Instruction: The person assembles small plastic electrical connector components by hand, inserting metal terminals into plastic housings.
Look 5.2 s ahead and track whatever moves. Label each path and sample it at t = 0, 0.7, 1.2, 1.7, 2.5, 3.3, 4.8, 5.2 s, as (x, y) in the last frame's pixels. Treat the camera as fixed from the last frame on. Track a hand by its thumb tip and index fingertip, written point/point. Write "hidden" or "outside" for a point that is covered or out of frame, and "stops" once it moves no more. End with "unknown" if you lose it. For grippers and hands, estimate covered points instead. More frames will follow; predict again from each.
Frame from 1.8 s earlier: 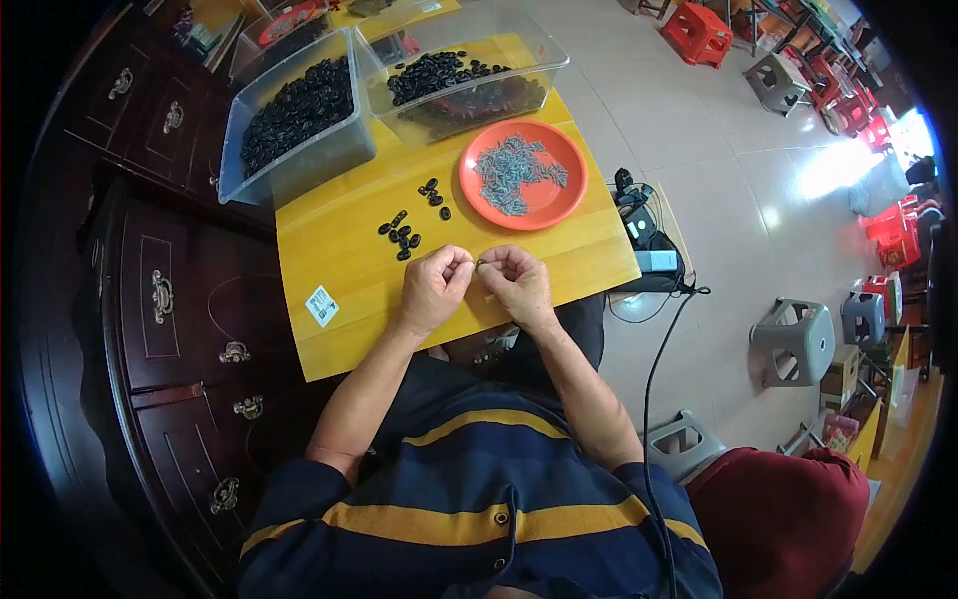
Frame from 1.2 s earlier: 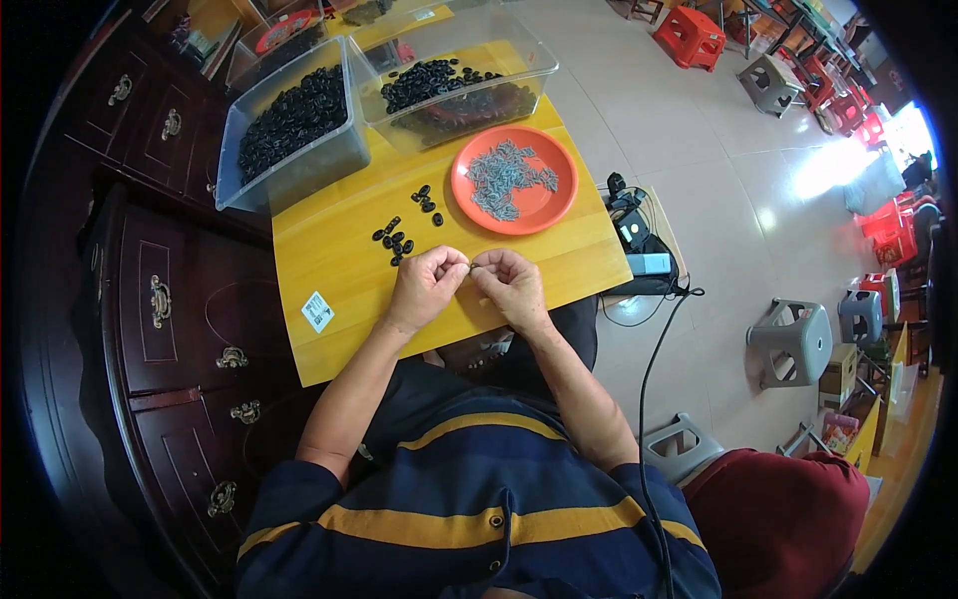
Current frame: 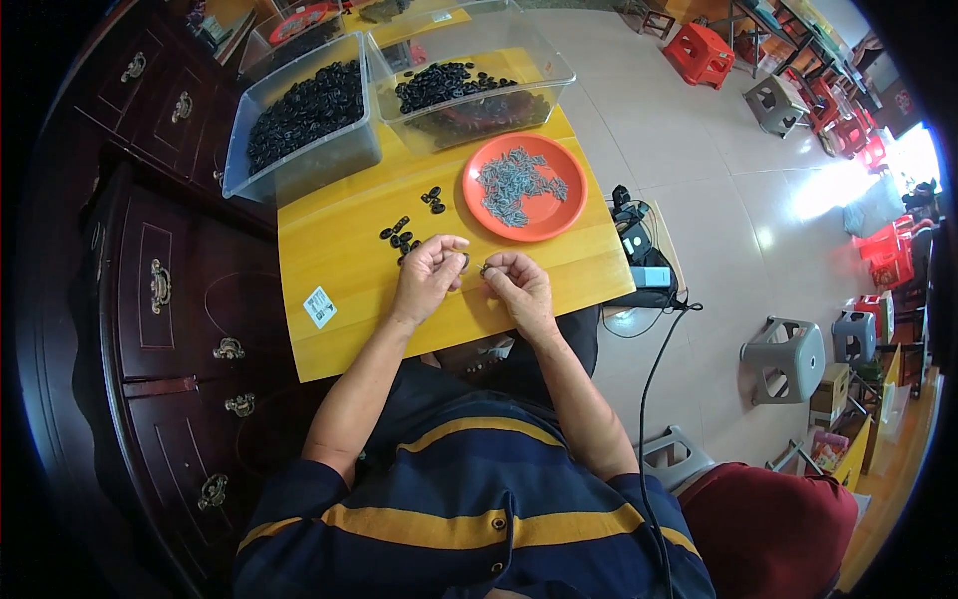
left hand: (461, 257)/(466, 249) (469, 274)/(475, 258) (471, 275)/(477, 259) (473, 274)/(485, 258) (472, 272)/(485, 258) (480, 281)/(489, 251) (478, 275)/(477, 259) (477, 275)/(476, 260)

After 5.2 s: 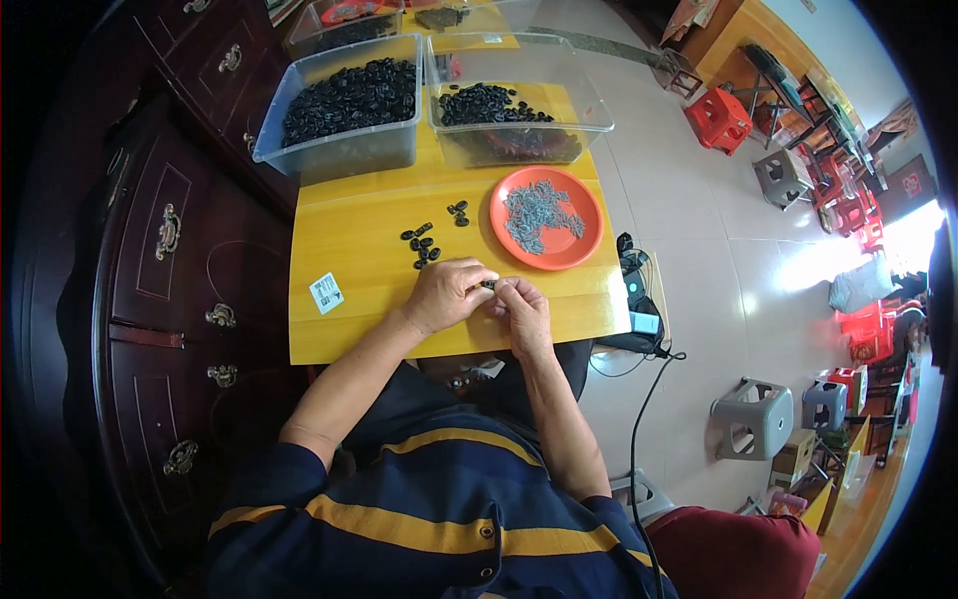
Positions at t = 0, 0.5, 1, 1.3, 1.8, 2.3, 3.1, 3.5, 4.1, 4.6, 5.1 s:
black oval plastic housing half: (489, 285) (459, 285) hidden hidden hidden hidden hidden hidden hidden hidden hidden
black oval plastic cap: (488, 283) (458, 284) hidden hidden hidden hidden hidden hidden hidden hidden hidden
black oval plastic housing half: (460, 214) (460, 214) (460, 214) (468, 232) (481, 259) (494, 287) (501, 292) stops
left hand: (491, 293)/(493, 279) (457, 290)/(462, 283) (432, 208)/(439, 196) (451, 221)/(461, 215) (454, 217)/(453, 217) (489, 281)/(488, 282) (534, 236)/(532, 233) (552, 229)/(551, 228) (551, 232)/(553, 231) stops
right hand: (502, 281)/(494, 288) (487, 289)/(481, 294) (486, 293)/(483, 295) (485, 293)/(482, 296) (484, 293)/(482, 296) (490, 293)/(496, 289) (498, 297)/(501, 288) stops

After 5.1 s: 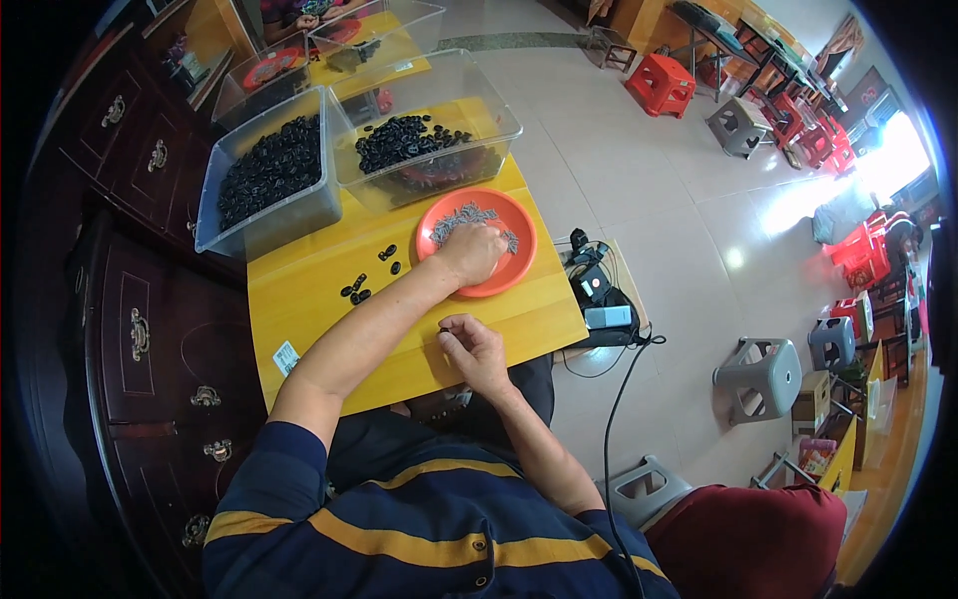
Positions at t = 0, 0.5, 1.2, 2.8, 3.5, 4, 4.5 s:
black oval plastic housing half: (442, 329) (466, 313) hidden hidden hidden hidden (413, 330)
left hand: (492, 255)/(491, 253) (481, 277)/(480, 275) (465, 311)/(469, 307) (283, 140)/(294, 154) (404, 325)/(401, 328) (401, 347)/(401, 344) (389, 343)/(388, 348)
right hand: (443, 336)/(445, 328) (474, 313)/(464, 308) (478, 305)/(469, 311) (480, 280)/(489, 281) (423, 328)/(413, 335) (412, 342)/(406, 353) (416, 331)/(412, 336)

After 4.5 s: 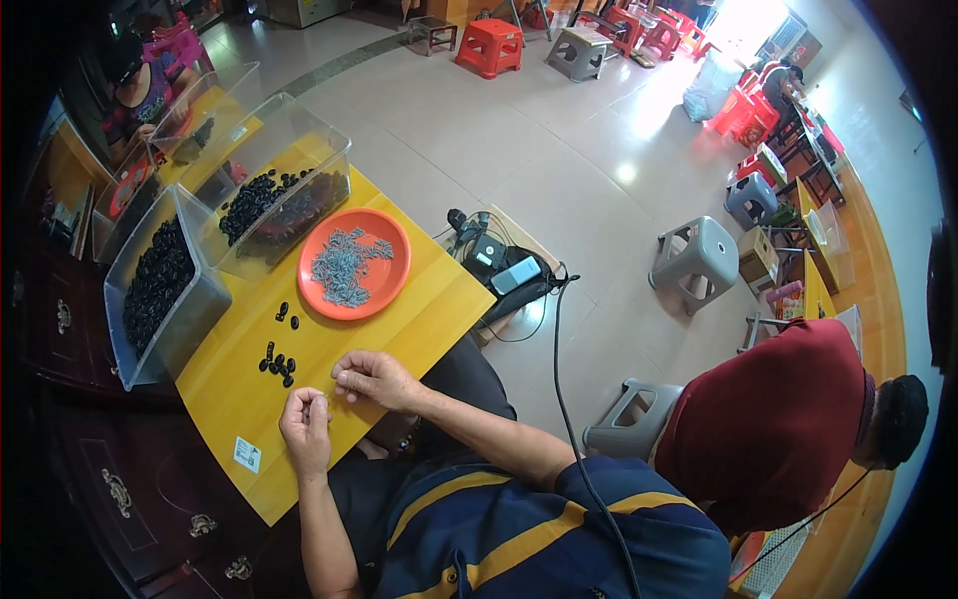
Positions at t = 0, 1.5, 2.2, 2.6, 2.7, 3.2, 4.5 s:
black oval plastic housing half: (335, 374) (338, 378) (349, 367) (346, 369) (347, 370) (346, 369) (360, 356)
black oval plastic cap: (295, 322) (295, 322) (295, 322) (295, 322) (295, 322) (295, 322) (345, 361)
left hand: (320, 396)/(322, 401) (162, 77)/(162, 95) (336, 375)/(338, 379) (336, 373)/(338, 376) (335, 374)/(338, 377) (338, 374)/(339, 375) (342, 363)/(345, 350)
right hand: (338, 374)/(338, 380) (347, 373)/(341, 372) (352, 367)/(349, 360) (351, 370)/(349, 364) (352, 371)/(349, 363) (350, 372)/(349, 366) (364, 355)/(360, 347)

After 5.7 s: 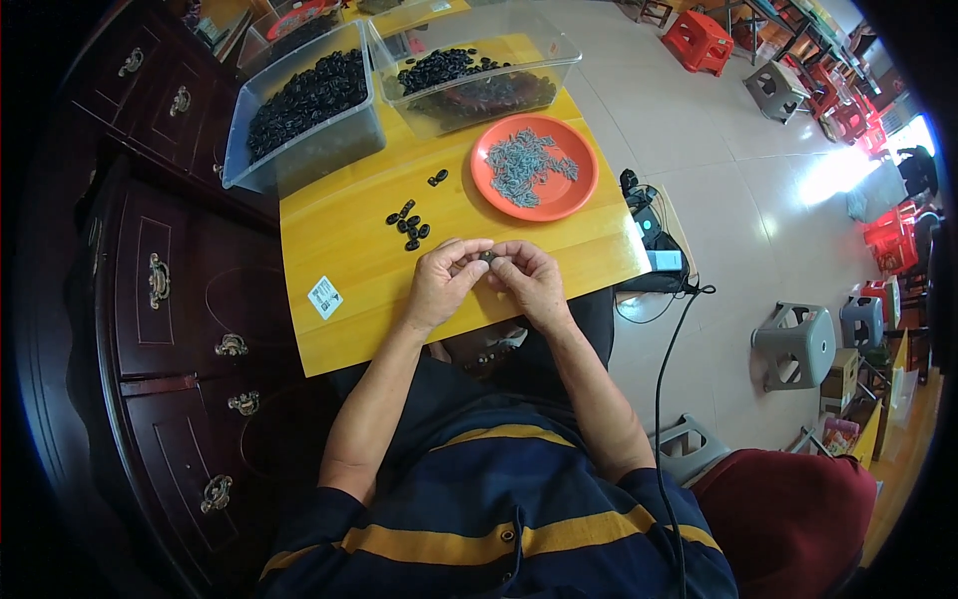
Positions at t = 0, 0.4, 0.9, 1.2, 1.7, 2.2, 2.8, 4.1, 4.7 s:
left hand: (484, 266)/(491, 246) (487, 267)/(495, 244) (493, 264)/(495, 239) (491, 264)/(492, 240) (489, 262)/(491, 242) (494, 262)/(493, 244) (485, 263)/(487, 248) (432, 182)/(428, 180) (426, 185)/(418, 182)

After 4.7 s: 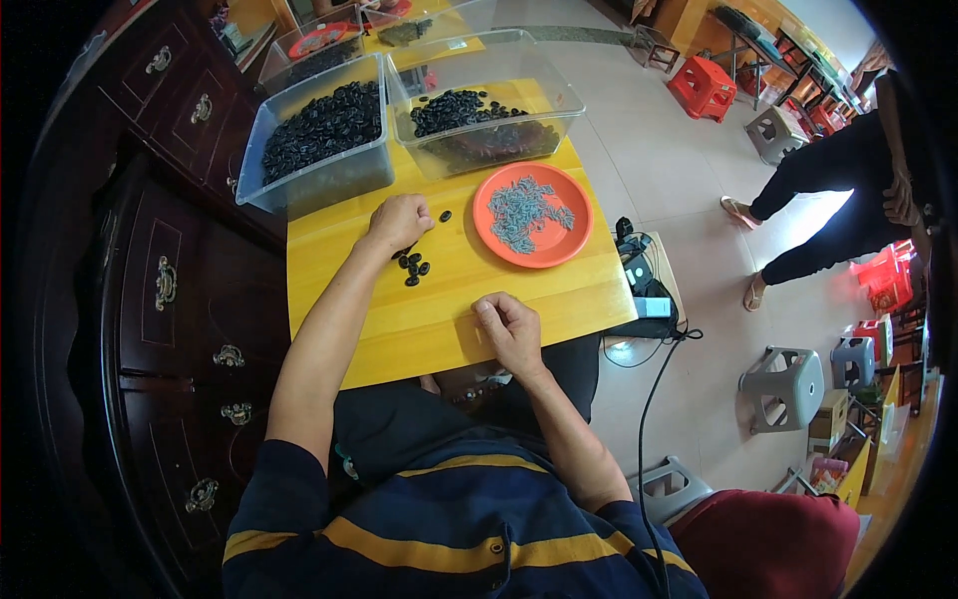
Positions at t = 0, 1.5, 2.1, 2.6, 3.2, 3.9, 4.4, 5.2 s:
left hand: (427, 224)/(420, 220) (534, 222)/(531, 222) (539, 220)/(534, 219) (534, 226)/(536, 224) (534, 227)/(527, 232) (531, 221)/(533, 217) (466, 290)/(473, 288) (474, 294)/(474, 280)

